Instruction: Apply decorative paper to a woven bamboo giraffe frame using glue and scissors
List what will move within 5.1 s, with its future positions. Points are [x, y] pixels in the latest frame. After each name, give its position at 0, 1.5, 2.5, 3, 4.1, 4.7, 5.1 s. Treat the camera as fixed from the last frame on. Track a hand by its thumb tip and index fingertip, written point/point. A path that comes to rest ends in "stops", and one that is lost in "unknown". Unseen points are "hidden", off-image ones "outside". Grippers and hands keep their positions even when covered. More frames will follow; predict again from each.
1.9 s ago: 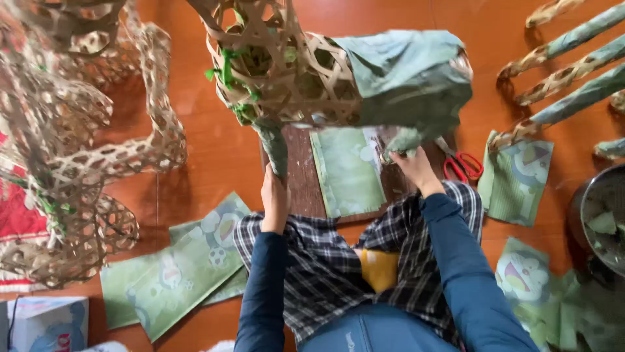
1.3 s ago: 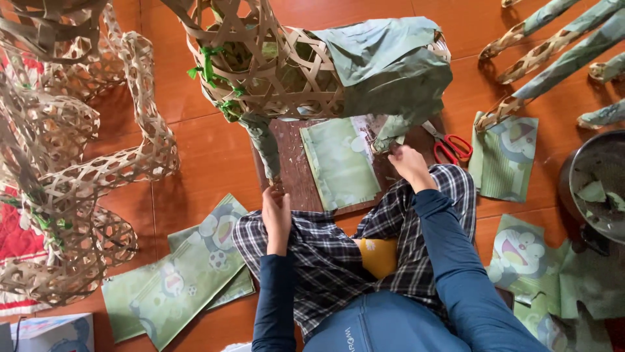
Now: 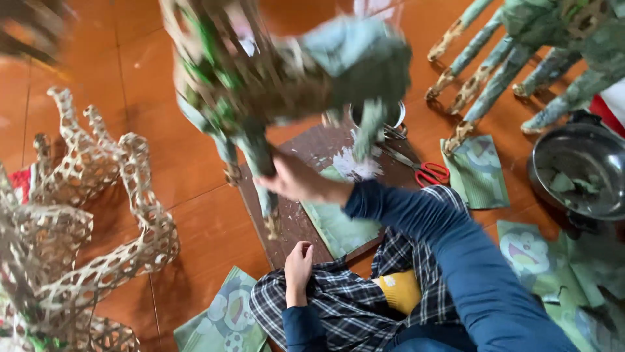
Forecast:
bamboo giraffe frame partly covered in green paper: [288, 78] outside hidden hidden hidden hidden hidden
notched green cartoon paper sheet: [598, 266] [598, 266] [598, 266] [598, 266] [515, 227] [505, 218] [357, 256]
notched green cartoon paper sheet: [535, 260] [535, 260] [535, 260] [515, 263] [485, 259] stops
left hand: [312, 247]/[311, 244] [335, 256]/[330, 252] [338, 240]/[337, 233] [350, 279]/[349, 273] [351, 278]/[349, 272] [340, 271]/[341, 263] [368, 290]/[337, 249]
right hand: [251, 182]/[253, 151] outside [425, 199]/[429, 208] [485, 263]/[498, 263] [475, 250]/[475, 258] [499, 225]/[506, 228] [346, 244]/[347, 235]

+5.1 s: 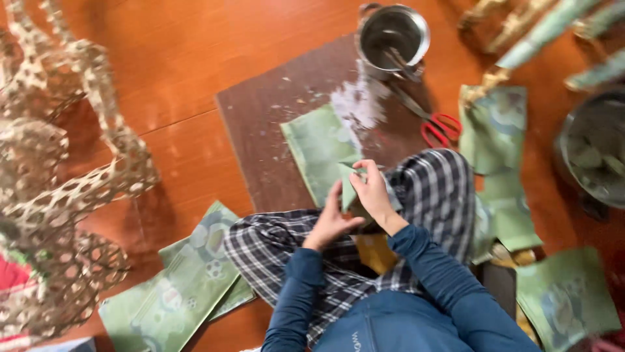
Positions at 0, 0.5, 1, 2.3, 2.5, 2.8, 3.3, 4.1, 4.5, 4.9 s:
notched green cartoon paper sheet: [363, 191] [329, 171] [322, 150] [320, 144] stops
thin brown glue tongs: [402, 66] [402, 66] [402, 66] [390, 69] [383, 85] [341, 151] [346, 180] [364, 185] [338, 127] [347, 119]
left hand: [367, 224]/[341, 180] [315, 170]/[322, 178] [297, 168]/[306, 172] [306, 156]/[297, 157] [303, 168]/[295, 157] [303, 167]/[297, 162] stops
right hand: [352, 176]/[355, 167] [328, 195]/[335, 157] [355, 160]/[353, 155] [405, 85]/[398, 70] [398, 112]/[389, 106] [360, 169]/[356, 162] [366, 202]/[362, 193] [379, 211]/[376, 197] [364, 156]/[355, 135] [363, 140]/[361, 132]

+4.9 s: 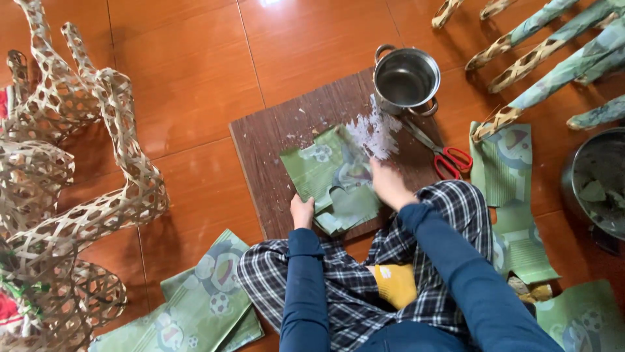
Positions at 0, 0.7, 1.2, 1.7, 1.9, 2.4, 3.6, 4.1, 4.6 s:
thin brown glue tongs: [359, 149] [356, 179] [412, 87] [385, 139] [347, 189] [291, 185] [345, 241] [343, 206] [307, 182]
left hand: [313, 196]/[306, 191] [310, 192]/[304, 187] [314, 189]/[314, 178] [297, 187]/[299, 191] [298, 190]/[297, 194] [298, 201]/[299, 200] [301, 198]/[304, 198] [301, 197]/[297, 199] [299, 198]/[296, 202]
right hand: [375, 169]/[372, 161] [376, 201]/[373, 195] [422, 96]/[425, 101] [398, 162]/[389, 160] [364, 199]/[364, 206] [317, 194]/[297, 179] [365, 244]/[360, 237] [366, 223]/[357, 209] [340, 196]/[322, 182]

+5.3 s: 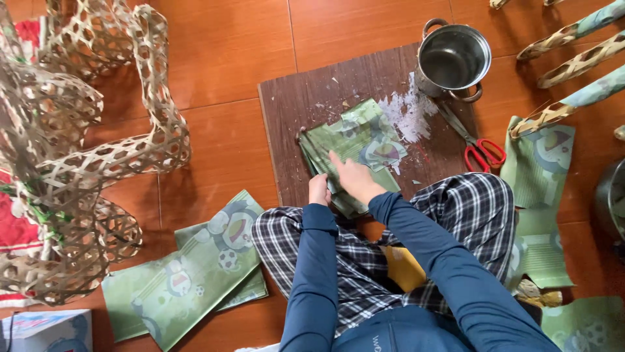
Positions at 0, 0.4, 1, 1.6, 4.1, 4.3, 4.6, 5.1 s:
bare woven bamboo giraffe frame: [105, 161] [105, 161] [105, 161] [105, 161] [158, 165] [200, 152] [287, 130] [282, 115]
notched green cartoon paper sheet: [353, 149] [352, 155] [351, 151] [353, 157] [420, 130] [432, 137] [467, 165] [478, 167]
thin brown glue tongs: [318, 152] [392, 146] [403, 112] [463, 79] hidden hidden [446, 94] [446, 94]
left hand: [325, 169]/[317, 171] [327, 170]/[320, 171] [323, 167]/[316, 167] [334, 175]/[330, 177] [193, 272]/[183, 267] [300, 259]/[296, 255] [295, 223]/[293, 217] [330, 110]/[314, 89]
right hand: [344, 170]/[329, 150] [402, 168]/[400, 163] [407, 137]/[409, 134] [468, 107]/[473, 105] [466, 129]/[453, 129] [475, 140]/[462, 140] [514, 176]/[499, 158] [511, 173]/[496, 157]

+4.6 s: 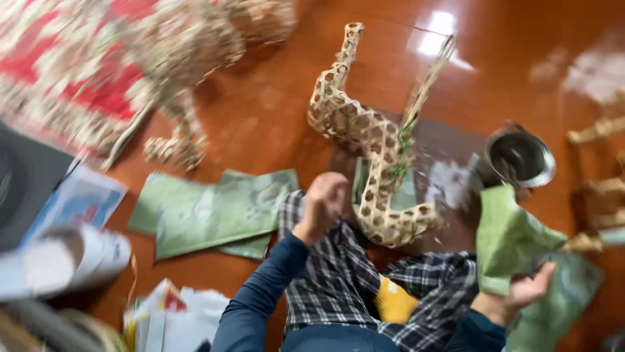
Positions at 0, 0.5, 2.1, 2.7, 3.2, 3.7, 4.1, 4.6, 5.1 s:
bare woven bamboo giraffe frame: [371, 132] [361, 132] [362, 177] [365, 177] [373, 188] [368, 189] [371, 182] stops
notched green cartoon paper sheet: [510, 238] [519, 250] [437, 198] [413, 183] [411, 193] [421, 190] [406, 184] [412, 187] [419, 183]
left hand: [344, 192]/[347, 185] [408, 142]/[405, 119] [393, 230]/[390, 219] [381, 169]/[383, 157] [376, 168]/[377, 164] [384, 169]/[384, 165] [379, 156]/[373, 142] [421, 152]/[418, 150] [403, 182]/[414, 168]
right hand: [551, 267]/[544, 245] [550, 271]/[541, 249] [391, 214]/[403, 203] [378, 213]/[387, 172] [464, 182]/[468, 183] [479, 188]/[501, 177] [405, 199]/[425, 168] [397, 198]/[415, 174] [400, 200]/[416, 167]

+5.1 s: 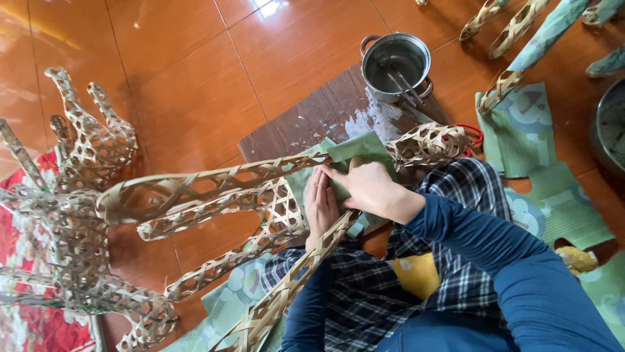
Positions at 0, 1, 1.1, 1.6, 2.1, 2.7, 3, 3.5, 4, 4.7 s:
bare woven bamboo giraffe frame: [312, 194] [315, 186] [319, 189] [315, 193] [314, 201] [327, 210] [327, 213] [326, 213] [331, 210] [305, 255]
notched green cartoon paper sheet: [342, 176] [353, 179] [348, 179] [342, 170] [343, 182] [358, 205] [358, 208] [354, 211] [362, 204] [309, 256]
left hand: [330, 187]/[326, 169] [312, 166]/[311, 152] [328, 189]/[315, 161] [374, 199]/[342, 185] [353, 222]/[348, 212] [359, 193]/[351, 173] [358, 192]/[348, 182] [360, 192]/[336, 147] [356, 182]/[354, 167] [251, 288]/[263, 210]
right hand: [343, 203]/[327, 167] [332, 146]/[330, 116] [330, 140]/[330, 106] [330, 138]/[329, 105] [333, 143]/[333, 113] [368, 195]/[360, 170] [361, 207]/[355, 190] [354, 213]/[343, 175] [395, 155]/[381, 152] [357, 272]/[361, 243]

